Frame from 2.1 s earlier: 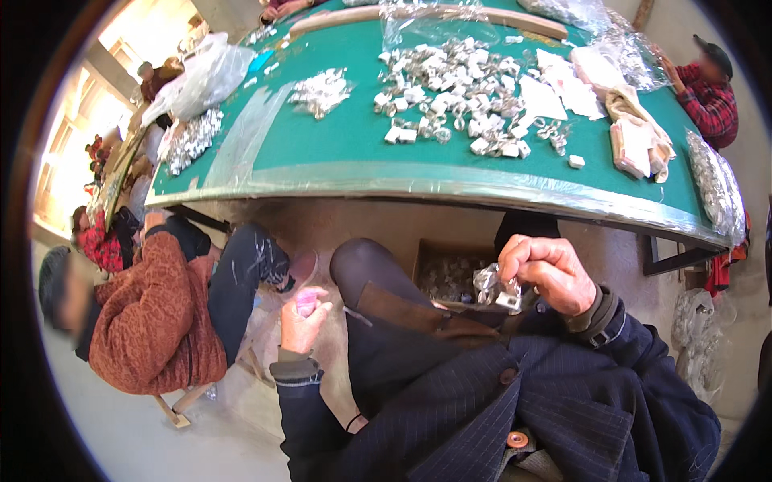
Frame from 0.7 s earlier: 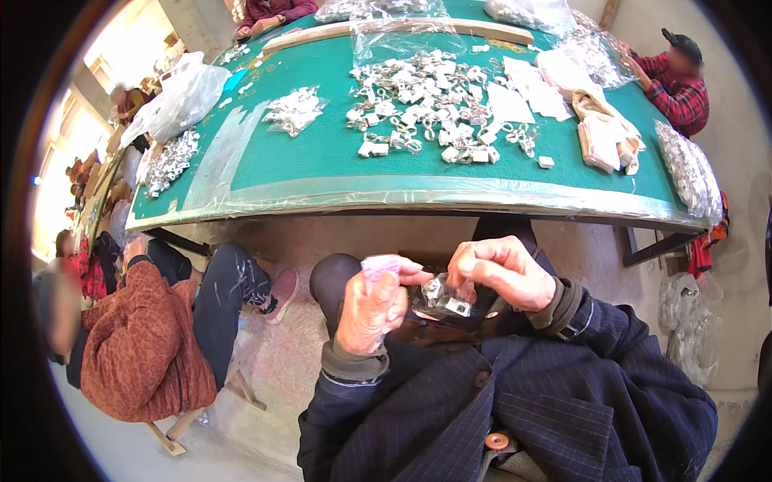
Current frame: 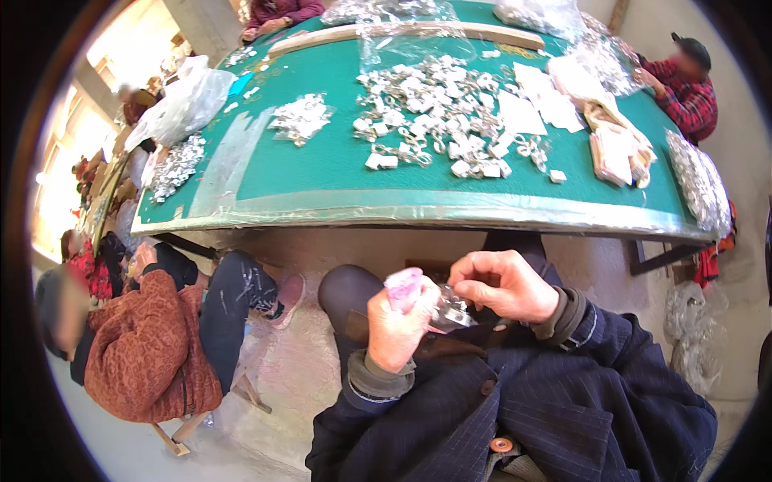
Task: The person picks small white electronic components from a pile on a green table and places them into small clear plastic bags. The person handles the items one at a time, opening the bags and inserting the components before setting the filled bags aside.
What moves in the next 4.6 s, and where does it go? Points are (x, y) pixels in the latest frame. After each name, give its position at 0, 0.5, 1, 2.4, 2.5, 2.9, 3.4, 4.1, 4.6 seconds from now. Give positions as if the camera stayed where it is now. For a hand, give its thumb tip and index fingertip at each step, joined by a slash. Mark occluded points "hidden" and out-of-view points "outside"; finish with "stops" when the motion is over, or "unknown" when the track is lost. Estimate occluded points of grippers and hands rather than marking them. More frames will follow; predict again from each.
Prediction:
small clear bag filled with white components: (448, 310) (315, 217) (339, 94) stops
pink-edged bundle of small plastic bags: (403, 287) (273, 185) (271, 279) (416, 293) (425, 296) (446, 304) (456, 296) (439, 367) (415, 408)
small clear plastic bag: hidden hidden hidden (462, 293) (469, 297) (479, 301) (483, 290) (451, 314) (412, 350)
left hand: (433, 289)/(428, 280) (299, 167)/(303, 165) (297, 272)/(297, 254) (450, 288)/(443, 283) (457, 291)/(448, 280) (469, 302)/(463, 271) (467, 296)/(471, 286) (422, 322)/(421, 325) (399, 366)/(387, 358)
right hand: (459, 291)/(453, 287) (477, 270)/(459, 262) (583, 431)/(525, 441) (481, 280)/(469, 284) (478, 290)/(471, 291) (483, 289)/(483, 291) (491, 281)/(490, 281) (456, 308)/(438, 282) (436, 354)/(421, 335)

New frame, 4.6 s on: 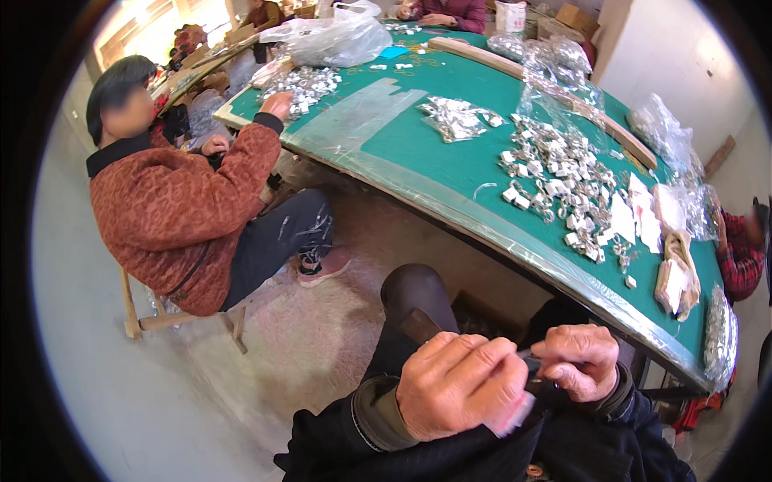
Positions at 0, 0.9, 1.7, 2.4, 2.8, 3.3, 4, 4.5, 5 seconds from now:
pink-edged bundle of small plastic bags: (513, 412) (421, 181) (314, 214) (311, 244) (304, 345) (298, 303) (471, 287) (517, 288) (540, 304)
small clear plastic bag: (528, 361) (453, 165) (330, 211) (358, 228) (387, 332) (354, 293) (509, 311) (548, 310) (568, 323)
small white component with metal ring: (631, 282) (631, 282) (631, 282) (631, 282) (631, 282) (631, 282) (624, 294) (627, 302) (634, 297)
left hand: (511, 371)/(514, 359) (453, 196)/(444, 180) (325, 232)/(314, 208) (326, 258)/(331, 230) (341, 354)/(318, 326) (322, 310)/(317, 301) (494, 305)/(486, 299) (534, 305)/(528, 300) (554, 316)/(552, 310)
right hand: (541, 372)/(535, 352) (632, 293)/(633, 289) (630, 295)/(632, 290) (631, 295)/(633, 288) (633, 295)/(634, 289) (634, 293)/(635, 288) (620, 288)/(623, 284) (610, 311)/(622, 294) (630, 303)/(632, 293)

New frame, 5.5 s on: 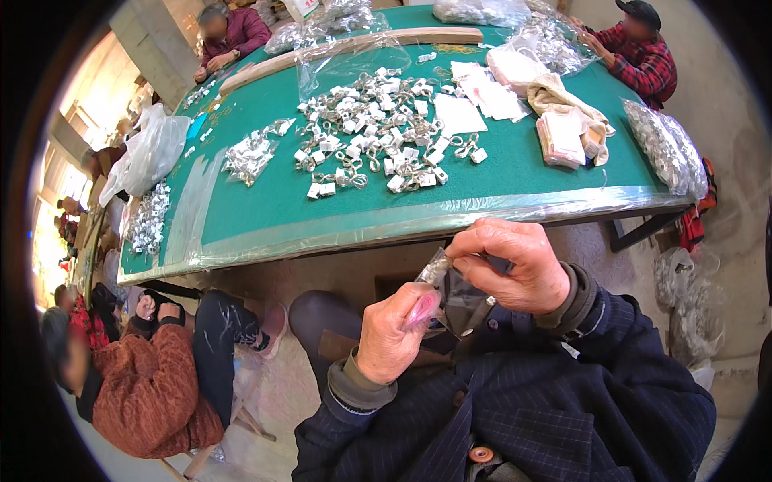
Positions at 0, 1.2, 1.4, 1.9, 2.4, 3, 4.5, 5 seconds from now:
pink-edged bundle of small plastic bags: (421, 310) (420, 310) (422, 310) (426, 314) (425, 315) (418, 317) (417, 327) (416, 330)
small clear plastic bag: (456, 295) (463, 325) (464, 328) (466, 335) (467, 340) (460, 343) (456, 353) (456, 349)
small white component with metal ring: (489, 299) (471, 333) (472, 335) (472, 345) (473, 352) (468, 356) (462, 363) (461, 360)
left hand: (428, 313)/(434, 298) (445, 317)/(441, 302) (444, 320)/(439, 301) (451, 325)/(444, 308) (453, 322)/(445, 322) (449, 323)/(440, 324) (442, 334)/(441, 336) (445, 335)/(438, 333)
right hand: (461, 261)/(454, 249) (454, 312)/(451, 297) (452, 313)/(446, 301) (460, 316)/(456, 306) (455, 317)/(447, 306) (458, 317)/(452, 311) (454, 323)/(453, 325) (448, 325)/(444, 310)

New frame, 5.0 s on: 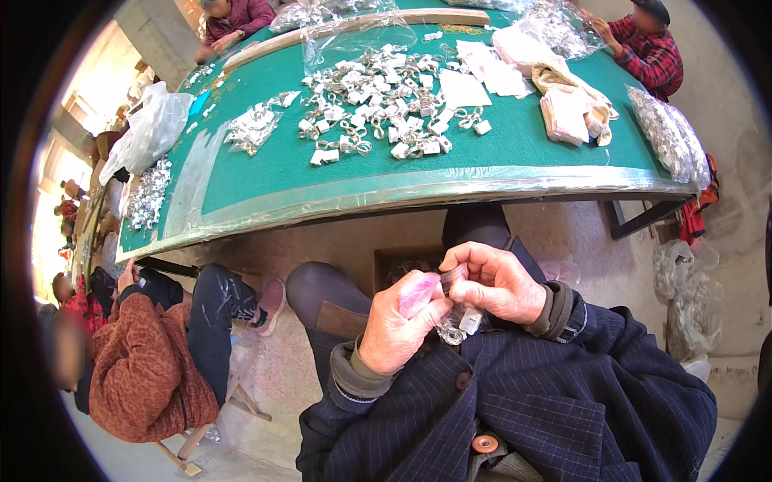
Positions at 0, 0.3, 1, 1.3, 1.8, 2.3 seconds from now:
pink-edged bundle of small plastic bags: (417, 293) (401, 289) (393, 290) (398, 291) (437, 312) (398, 285)
small clear plastic bag: (458, 313) (447, 315) (442, 298) (447, 297) (453, 312) (444, 312)
small white component with metal ring: (464, 323) (454, 323) (452, 312) (457, 309) (460, 315) (451, 320)
left hand: (448, 298)/(440, 296) (435, 289)/(432, 295) (430, 286)/(429, 284) (430, 289)/(427, 281) (426, 296)/(430, 275) (425, 292)/(423, 286)

